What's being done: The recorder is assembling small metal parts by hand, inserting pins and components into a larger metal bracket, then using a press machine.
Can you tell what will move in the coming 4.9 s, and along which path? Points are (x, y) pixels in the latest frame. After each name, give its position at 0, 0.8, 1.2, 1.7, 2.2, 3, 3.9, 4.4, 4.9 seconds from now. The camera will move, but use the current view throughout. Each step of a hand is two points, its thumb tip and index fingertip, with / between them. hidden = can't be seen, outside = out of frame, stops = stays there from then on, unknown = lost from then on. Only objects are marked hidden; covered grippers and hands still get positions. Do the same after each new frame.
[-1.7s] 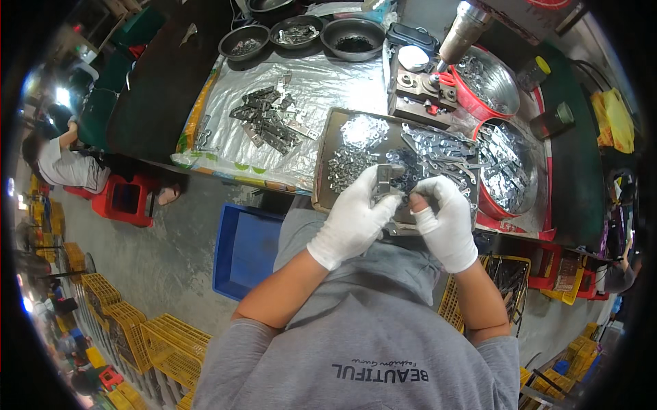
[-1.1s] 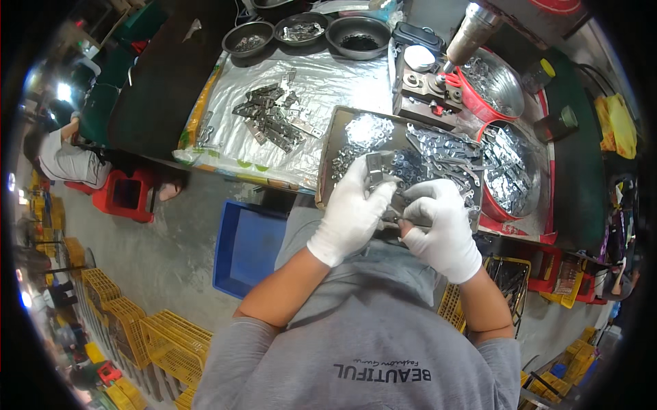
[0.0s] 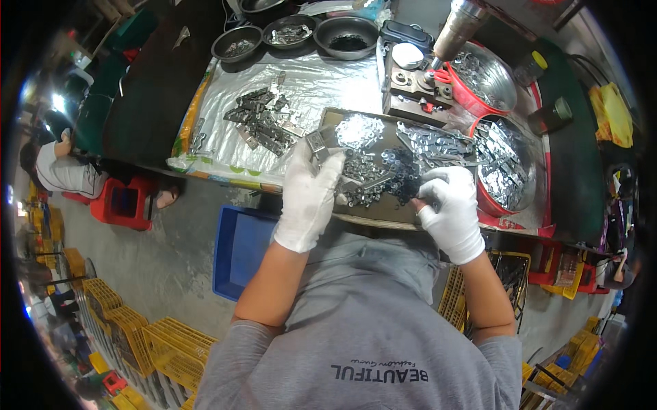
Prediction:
metal hinge bracket with link arms: (321, 150) (343, 145) (351, 144) (352, 147) (370, 144) (378, 149) (384, 155) (384, 161) (385, 168)
left hand: (339, 155)/(331, 133) (364, 153)/(354, 130) (370, 155)/(359, 129) (373, 158)/(363, 132) (392, 158)/(382, 136) (396, 159)/(391, 134) (402, 166)/(396, 140) (402, 177)/(397, 146) (401, 180)/(399, 152)
right hand: (423, 201)/(426, 195) (507, 183)/(507, 179) (509, 185)/(512, 184) (499, 183)/(503, 182) (506, 164)/(501, 161) (415, 187)/(417, 180) (422, 180)/(423, 175) (409, 200)/(413, 194) (405, 203)/(411, 203)

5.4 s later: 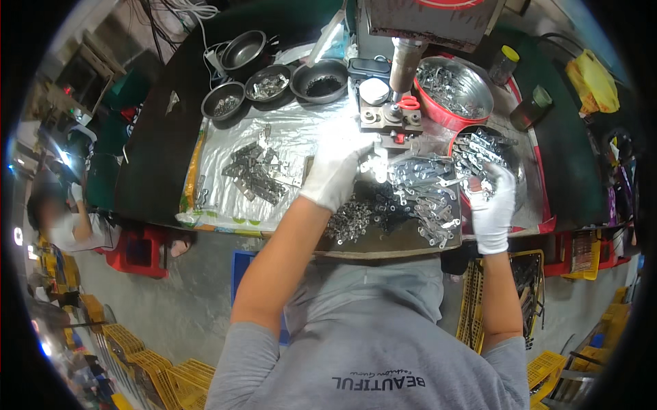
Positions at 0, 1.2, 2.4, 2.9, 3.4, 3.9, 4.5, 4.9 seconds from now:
metal hinge bracket with link arms: (372, 159) (388, 121) (380, 110) (337, 149) (362, 185) (358, 181) (363, 202) (359, 223)
left hand: (372, 138)/(371, 119) (390, 101)/(393, 89) (378, 94)/(377, 92) (353, 146)/(340, 128) (339, 171)/(345, 176) (318, 172)/(329, 171) (322, 191)/(326, 186) (299, 231)/(297, 214)
right hand: (468, 182)/(487, 167) (493, 198)/(500, 199) (493, 198)/(499, 200) (428, 167)/(419, 173) (394, 194)/(407, 203) (424, 188)/(428, 202) (400, 194)/(402, 204) (380, 189)/(384, 193)

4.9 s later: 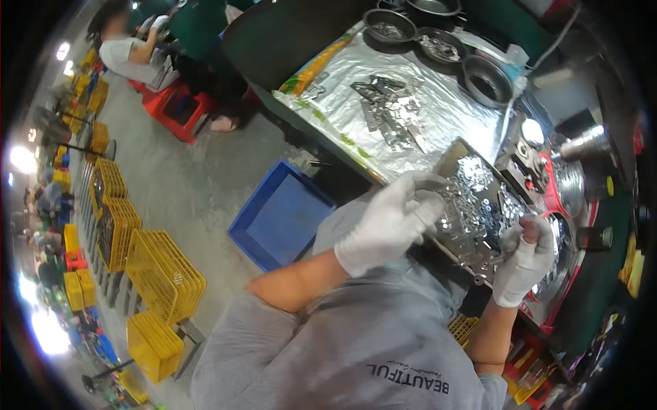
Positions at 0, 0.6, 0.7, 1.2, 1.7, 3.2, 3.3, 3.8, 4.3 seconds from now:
metal hinge bracket with link arms: (462, 225) (481, 209) (493, 198) (496, 198) (489, 199) (451, 105) stops
flat metal hinge bracket: hidden hidden hidden hidden hidden hidden hidden (428, 107) (455, 159)
left hand: (444, 204)/(434, 182) (347, 173)/(349, 171) (341, 166)/(341, 166) (353, 164)/(350, 161) (341, 166)/(344, 169) (418, 142)/(421, 140) (412, 140)/(415, 139) (434, 124)/(425, 109) (455, 175)/(452, 149)
right hand: (525, 221)/(516, 223) (512, 206)/(505, 209) (529, 204)/(522, 205) (534, 208)/(529, 205) (526, 201)/(520, 201) (507, 207)/(510, 196) (508, 218)/(511, 207) (482, 209)/(480, 205) (479, 201)/(476, 200)

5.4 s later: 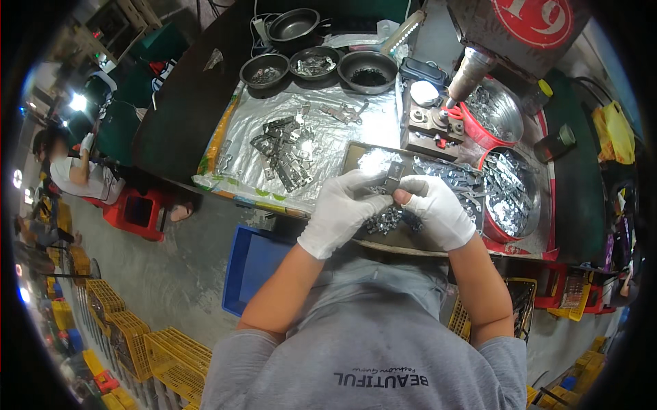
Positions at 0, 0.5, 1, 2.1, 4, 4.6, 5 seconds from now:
flat metal hinge bracket: (390, 178) (351, 162) (360, 161) (354, 168) (382, 200) (411, 206) (414, 205)
left hand: (388, 200)/(386, 175) (365, 178)/(344, 149) (374, 179)/(365, 155) (373, 179)/(358, 159) (393, 218)/(382, 186) (409, 230)/(408, 197) (410, 228)/(410, 195)
right hand: (392, 196)/(387, 194) (400, 212)/(399, 208) (388, 209)/(392, 201) (420, 212)/(423, 205) (422, 231)/(421, 228) (417, 222)/(419, 215) (416, 218)/(421, 211)

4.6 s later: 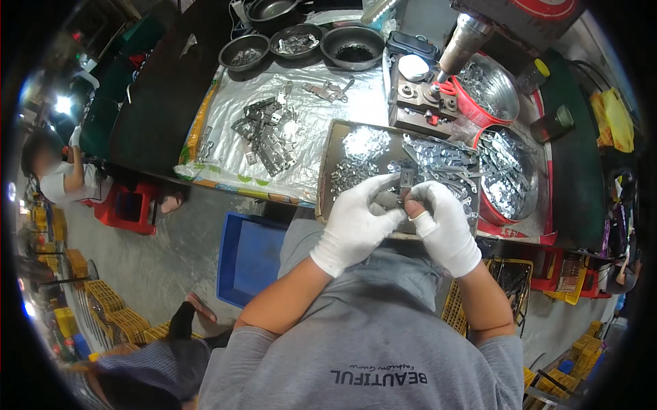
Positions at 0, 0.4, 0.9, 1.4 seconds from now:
flat metal hinge bracket: (401, 188) (405, 187) (391, 174) (394, 171)
left hand: (400, 214)/(398, 178) (401, 211)/(400, 176) (397, 195)/(388, 164) (397, 193)/(387, 161)
right hand: (408, 205)/(410, 198) (407, 200)/(413, 194) (399, 217)/(404, 210) (400, 214)/(405, 204)

